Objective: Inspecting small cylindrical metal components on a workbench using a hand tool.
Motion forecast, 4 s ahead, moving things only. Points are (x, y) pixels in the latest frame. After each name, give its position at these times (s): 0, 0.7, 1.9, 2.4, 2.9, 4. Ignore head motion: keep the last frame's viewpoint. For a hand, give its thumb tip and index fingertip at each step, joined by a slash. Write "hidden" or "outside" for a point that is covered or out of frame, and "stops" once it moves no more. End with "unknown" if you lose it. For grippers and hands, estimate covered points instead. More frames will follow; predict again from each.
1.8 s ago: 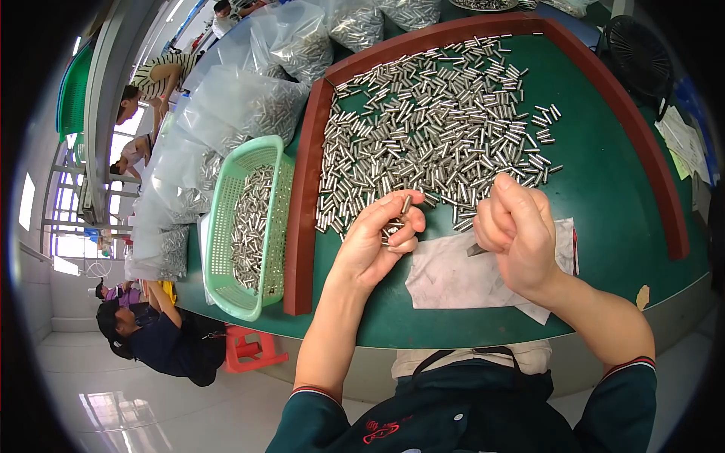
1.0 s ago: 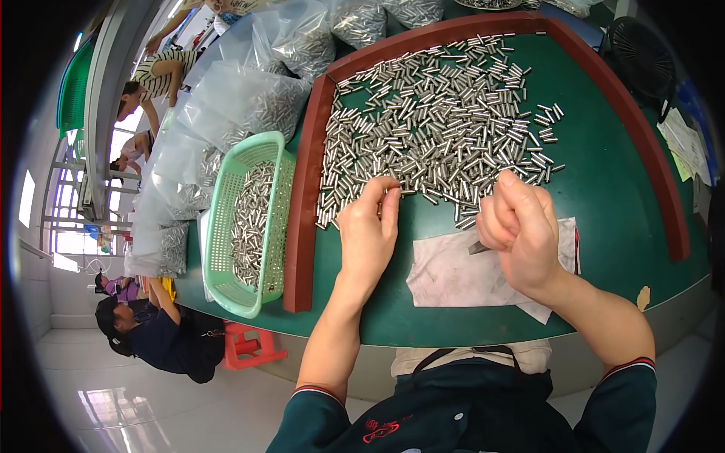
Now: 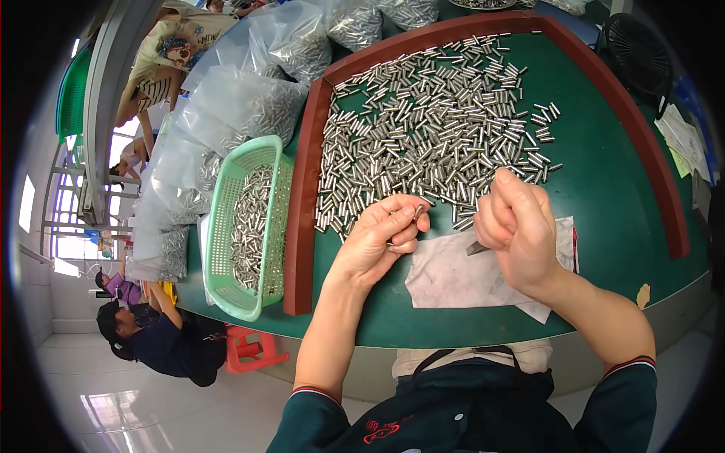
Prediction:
handful of steel pins: (390, 238) (392, 233) (391, 240) (396, 225) hidden (437, 266)
small steel pin: hidden hidden (419, 206) (429, 221) (452, 249) (455, 251)

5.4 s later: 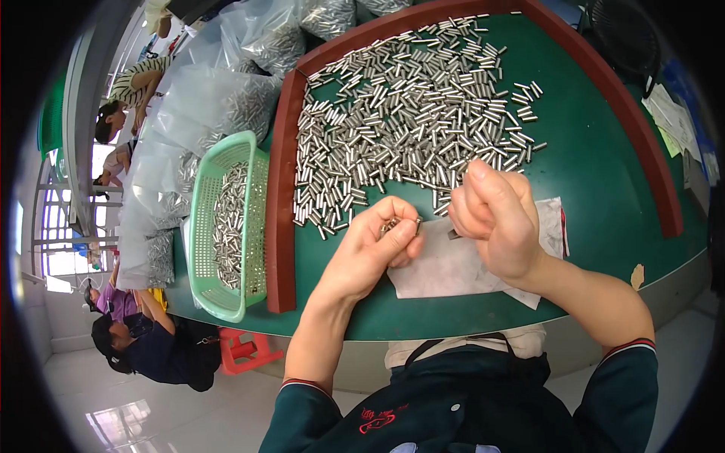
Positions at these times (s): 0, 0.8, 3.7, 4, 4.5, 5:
left hand: (410, 224)/(411, 226) (247, 196)/(264, 189) (356, 173)/(366, 186) (392, 187)/(374, 186) (378, 201)/(380, 200) (382, 196)/(392, 191)

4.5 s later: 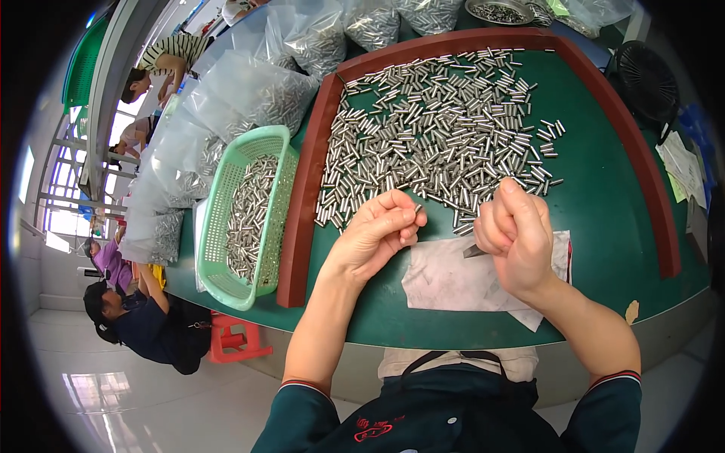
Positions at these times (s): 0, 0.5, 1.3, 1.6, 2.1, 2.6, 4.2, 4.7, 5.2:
left hand: (406, 211)/(408, 210) (410, 207)/(419, 204) (367, 197)/(367, 208) (394, 217)/(370, 222) (397, 209)/(372, 217) (397, 209)/(369, 204) (417, 209)/(405, 208) (405, 212)/(404, 205) (404, 202)/(416, 197)

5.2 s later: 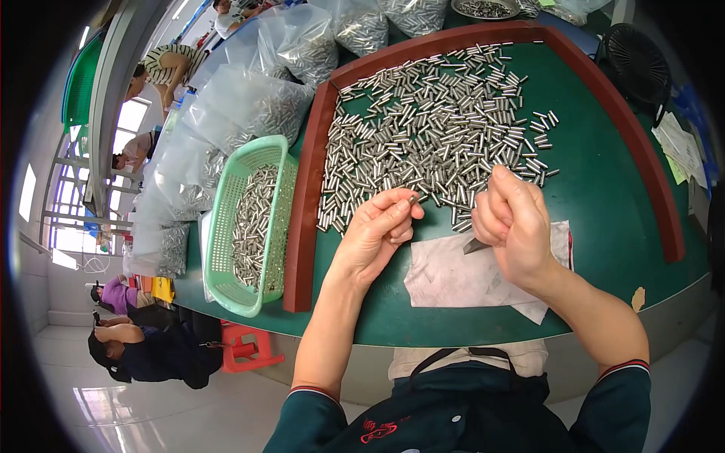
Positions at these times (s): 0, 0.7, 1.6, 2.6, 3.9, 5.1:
small steel pin: (413, 200) (453, 248) (453, 250) (451, 247) hidden hidden
left hand: (402, 202)/(413, 196) (444, 253)/(437, 250) (447, 254)/(437, 251) (444, 249)/(438, 248) (367, 188)/(386, 207) (403, 204)/(408, 197)

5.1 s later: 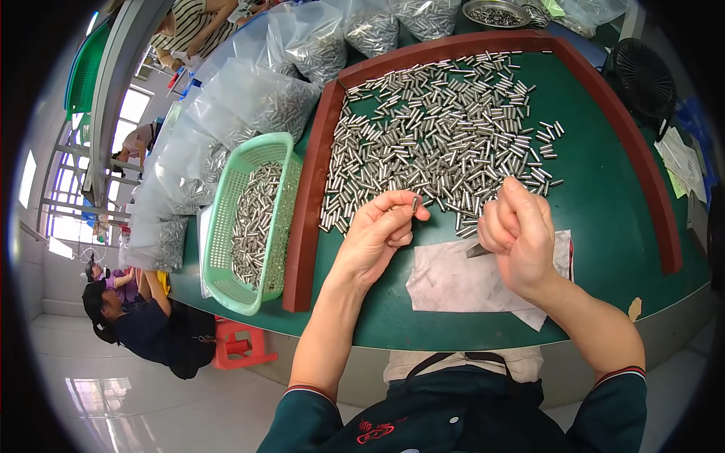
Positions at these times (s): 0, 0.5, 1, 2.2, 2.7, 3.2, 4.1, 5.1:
small steel pin: hidden hidden hidden (426, 209) (424, 208) (407, 223) hidden hidden
handful of steel pins: hidden hidden (397, 226) hidden (395, 241) hidden hidden hidden
left hand: (407, 209)/(413, 202) (406, 207)/(418, 202) (398, 207)/(413, 205) (417, 214)/(426, 202) (414, 211)/(427, 203) (397, 194)/(412, 209) (434, 217)/(432, 210) (447, 258)/(442, 253)

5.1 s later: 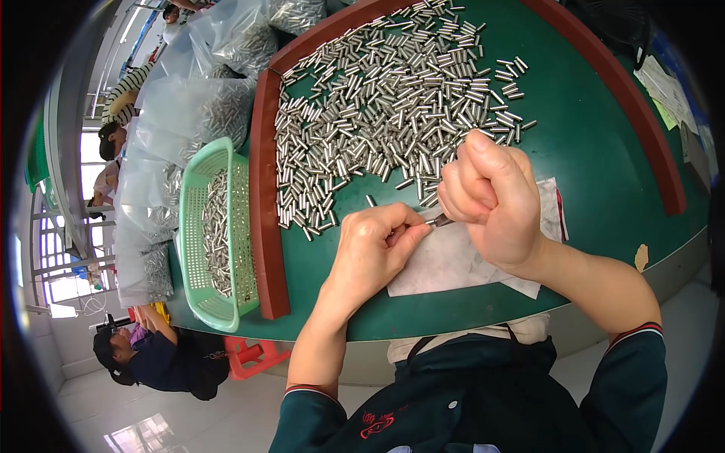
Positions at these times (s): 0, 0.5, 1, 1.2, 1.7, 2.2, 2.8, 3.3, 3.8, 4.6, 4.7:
small steel pin: (431, 222) (430, 223) (425, 216) (384, 207) (373, 193) hidden hidden hidden hidden hidden hidden
handful of steel pins: hidden hidden (385, 231) (381, 228) (364, 212) hidden hidden (361, 207) (358, 205) hidden hidden
left hand: (417, 231)/(411, 227) (421, 229)/(413, 229) (413, 222)/(406, 220) (381, 208)/(387, 206) (355, 183)/(378, 184) (407, 187)/(397, 181) (360, 182)/(363, 178) (360, 178)/(379, 175) (352, 177)/(370, 172) (387, 189)/(382, 181) (387, 192)/(382, 185)

